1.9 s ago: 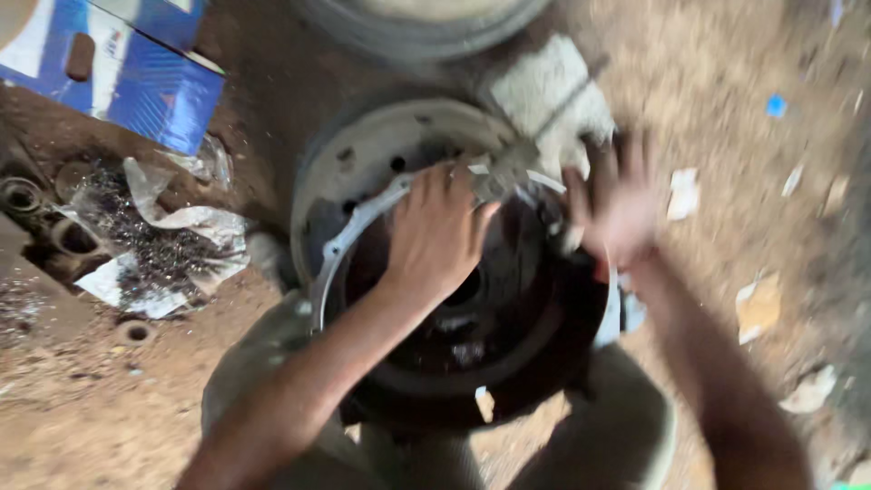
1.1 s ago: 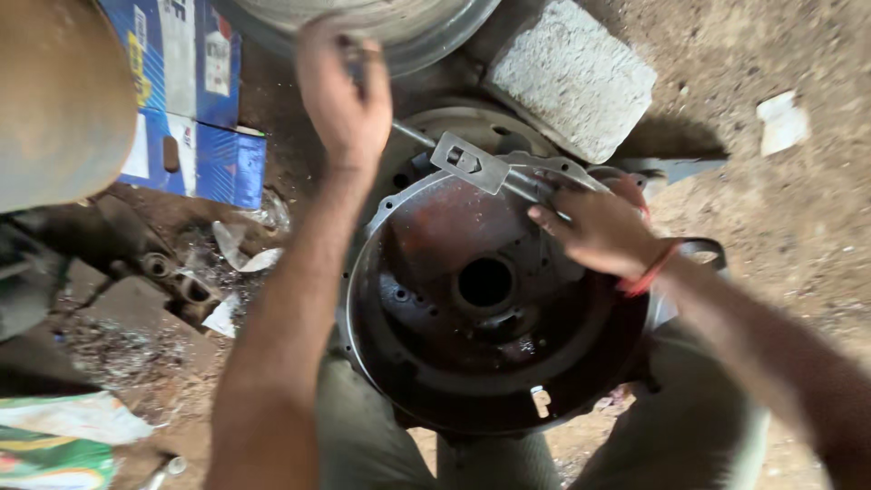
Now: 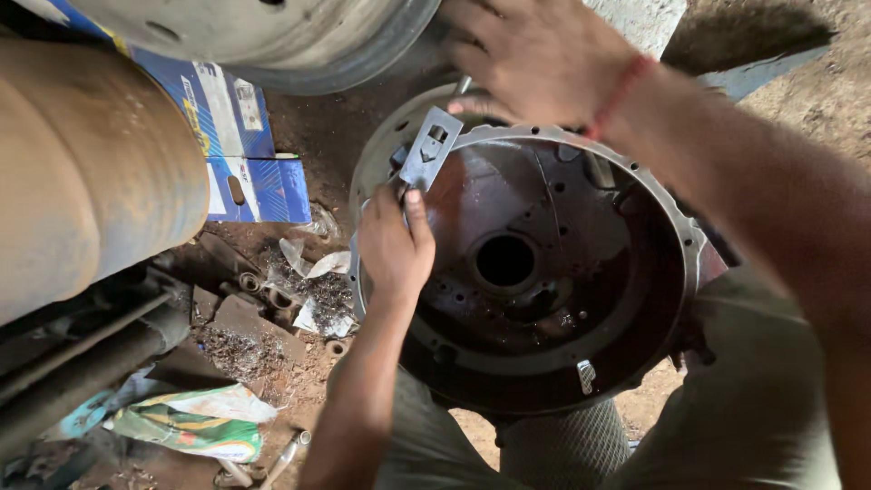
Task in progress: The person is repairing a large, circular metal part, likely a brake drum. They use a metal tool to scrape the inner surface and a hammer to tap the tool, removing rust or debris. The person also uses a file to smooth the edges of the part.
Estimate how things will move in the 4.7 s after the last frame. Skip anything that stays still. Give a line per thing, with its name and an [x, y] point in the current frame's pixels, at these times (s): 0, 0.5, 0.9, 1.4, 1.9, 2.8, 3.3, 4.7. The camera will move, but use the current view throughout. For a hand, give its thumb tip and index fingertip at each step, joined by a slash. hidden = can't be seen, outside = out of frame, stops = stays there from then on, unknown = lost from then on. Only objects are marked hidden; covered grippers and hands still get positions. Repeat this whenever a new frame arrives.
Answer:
metal tap wrench with tap: [430, 150] [454, 169] [455, 169] [435, 192] [415, 204] [443, 180] [457, 168] [462, 160]
left hand: [411, 187]/[396, 177] [405, 121]/[384, 118] [332, 47]/[319, 45] [446, 11]/[425, 11] [411, 36]/[386, 44] [492, 67]/[467, 51] [453, 221]/[479, 232] [435, 226]/[441, 261]
right hand: [469, 123]/[478, 63] [497, 190]/[537, 188] [506, 223]/[543, 228] [452, 249]/[463, 278] [455, 251]/[460, 291] [468, 233]/[467, 272] [470, 101]/[462, 80] [493, 62]/[486, 51]

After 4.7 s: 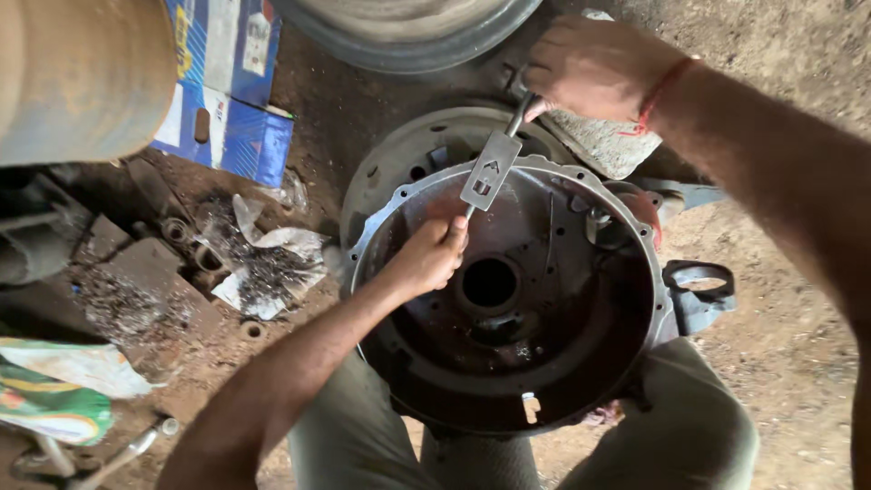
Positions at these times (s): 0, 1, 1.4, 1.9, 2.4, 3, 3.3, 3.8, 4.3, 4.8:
metal tap wrench with tap: [491, 170] [505, 178] [504, 181] [522, 155] [547, 162] [564, 162] [596, 139] [569, 153] [552, 146] [559, 148]
left hand: [464, 220]/[456, 255] [465, 217]/[442, 245] [467, 217]/[445, 241] [536, 104]/[571, 100] [477, 184]/[463, 178] [607, 337]/[600, 338] [561, 406]/[567, 413] [373, 185]/[378, 181] [345, 175]/[347, 171] [345, 173]/[347, 168]
right hand: [560, 90]/[557, 79] [594, 128]/[573, 115] [598, 125]/[577, 119] [476, 205]/[454, 203] [618, 170]/[596, 149] [466, 238]/[484, 214] [689, 267]/[687, 260] [513, 182]/[517, 155] [546, 184]/[527, 157] [572, 206]/[538, 181]

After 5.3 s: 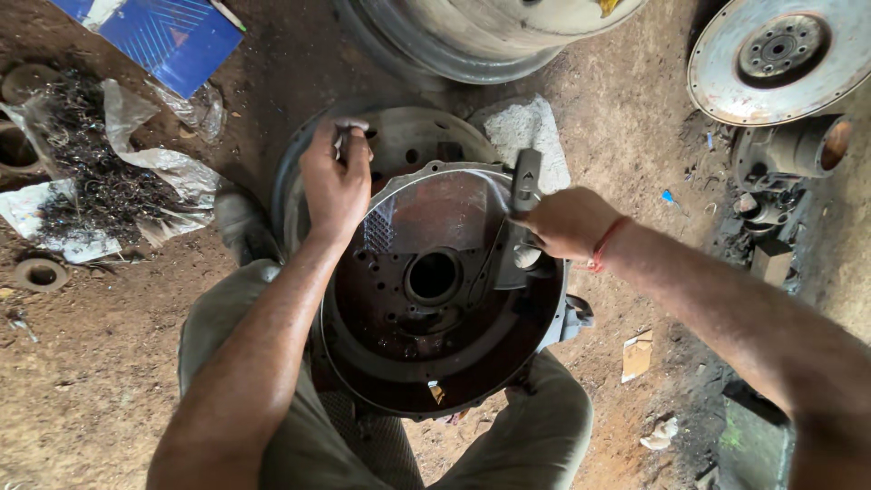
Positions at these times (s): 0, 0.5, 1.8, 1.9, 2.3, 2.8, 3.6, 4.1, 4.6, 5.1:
metal tap wrench with tap: [525, 181] [513, 175] [510, 189] [510, 163] [507, 156] [508, 162] [495, 170] [512, 158] [523, 175] [522, 186]
left hand: [360, 133]/[364, 130] [400, 149]/[397, 127] [365, 148]/[425, 161] [365, 139]/[426, 152] [353, 128]/[421, 143] [344, 126]/[421, 152] [359, 135]/[426, 162] [373, 136]/[429, 162] [397, 142]/[434, 167] [408, 145]/[433, 165]
right hand: [557, 226]/[522, 206] [515, 247]/[511, 229] [537, 243]/[529, 237] [549, 192]/[546, 160] [513, 216]/[509, 211] [516, 212]/[502, 202] [524, 195]/[492, 161] [521, 171]/[510, 136] [528, 186]/[531, 190] [537, 208]/[518, 178]

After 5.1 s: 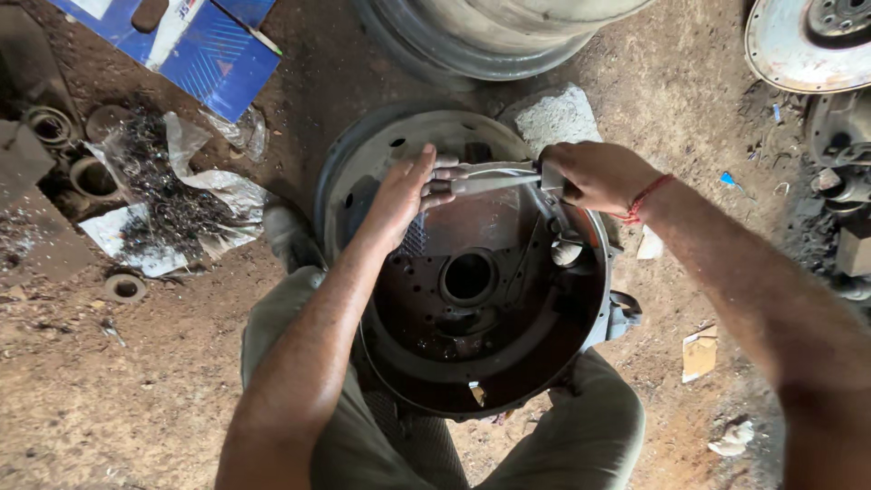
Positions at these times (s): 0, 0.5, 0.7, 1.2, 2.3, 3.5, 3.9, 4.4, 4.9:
metal tap wrench with tap: [555, 174] [553, 159] [548, 158] [564, 172] [469, 202] [485, 221] [707, 376] [739, 489] outside
thin bent metal wire: [524, 259] [524, 259] [524, 259] [524, 259] [544, 232] [561, 285] [748, 460] outside outside
left hand: [426, 146]/[456, 162] [422, 144]/[447, 159] [420, 142]/[444, 157] [420, 139]/[442, 154] [449, 172]/[483, 177] [491, 196]/[507, 202] [729, 401]/[741, 377] outside outside
right hand: [570, 197]/[548, 166] [548, 187]/[573, 129] [559, 189]/[553, 153] [543, 193]/[563, 145] [534, 265]/[552, 264] [569, 323]/[571, 310] outside/[727, 489] outside outside

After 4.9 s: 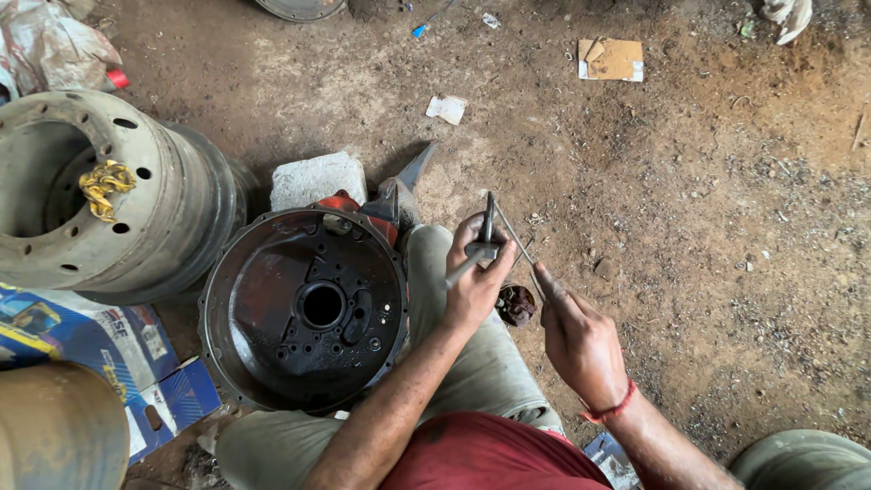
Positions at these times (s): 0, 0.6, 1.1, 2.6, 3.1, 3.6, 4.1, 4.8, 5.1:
metal tap wrench with tap: [479, 252] [474, 245] [476, 252] [491, 240] [492, 244] [477, 237] [489, 244] [491, 235] [483, 236]
thin bent metal wire: [519, 242] [521, 250] [542, 198] [534, 247] [534, 249] [544, 240] [554, 232] [556, 239] [557, 242]
left hand: [513, 245]/[501, 229] [508, 240]/[497, 225] [507, 249]/[498, 229] [504, 240]/[492, 202] [494, 229]/[489, 204] [482, 225]/[478, 202] [493, 231]/[490, 204] [499, 234]/[514, 208] [493, 228]/[507, 203]
right hand: [550, 307]/[542, 265] [559, 302]/[548, 263] [561, 245]/[551, 212] [571, 307]/[563, 273] [568, 308]/[564, 281] [569, 266]/[556, 242] [586, 281]/[578, 248] [634, 237]/[614, 222] [634, 277]/[614, 252]

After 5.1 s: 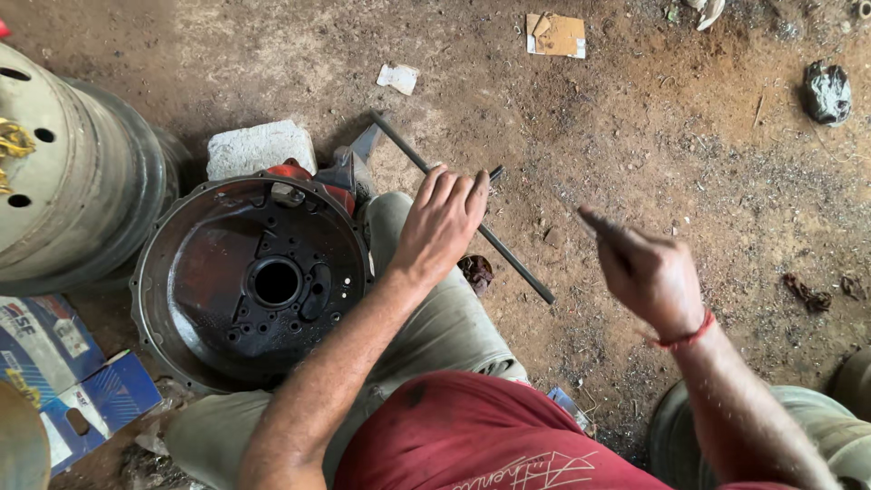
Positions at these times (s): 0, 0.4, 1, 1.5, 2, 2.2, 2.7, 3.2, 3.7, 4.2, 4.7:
metal tap wrench with tap: [457, 203] [455, 200] [457, 200] [458, 202] [447, 183] [451, 175] [460, 188] [460, 220] [461, 222] [460, 218] [464, 232]
thin bent metal wire: [533, 204] [535, 208] hidden hidden [553, 226] [552, 226] [552, 214] [553, 203] [516, 215] [517, 209] [558, 197]
left hand: [466, 195]/[481, 168] [465, 194]/[481, 165] [467, 197]/[485, 171] [468, 201]/[482, 176] [468, 212]/[482, 193] [473, 210]/[488, 190] [485, 195]/[493, 179] [455, 181]/[464, 179] [452, 188]/[452, 196] [462, 192]/[446, 195] [463, 199]/[460, 207]
right hand: [609, 236]/[588, 212] [589, 258]/[570, 226] [613, 240]/[600, 213] [606, 238]/[593, 208] [616, 273]/[596, 241] [617, 270]/[601, 252] [642, 231]/[630, 205] [602, 264]/[588, 229] [557, 272]/[544, 230] [563, 267]/[545, 225] [591, 241]/[580, 213]

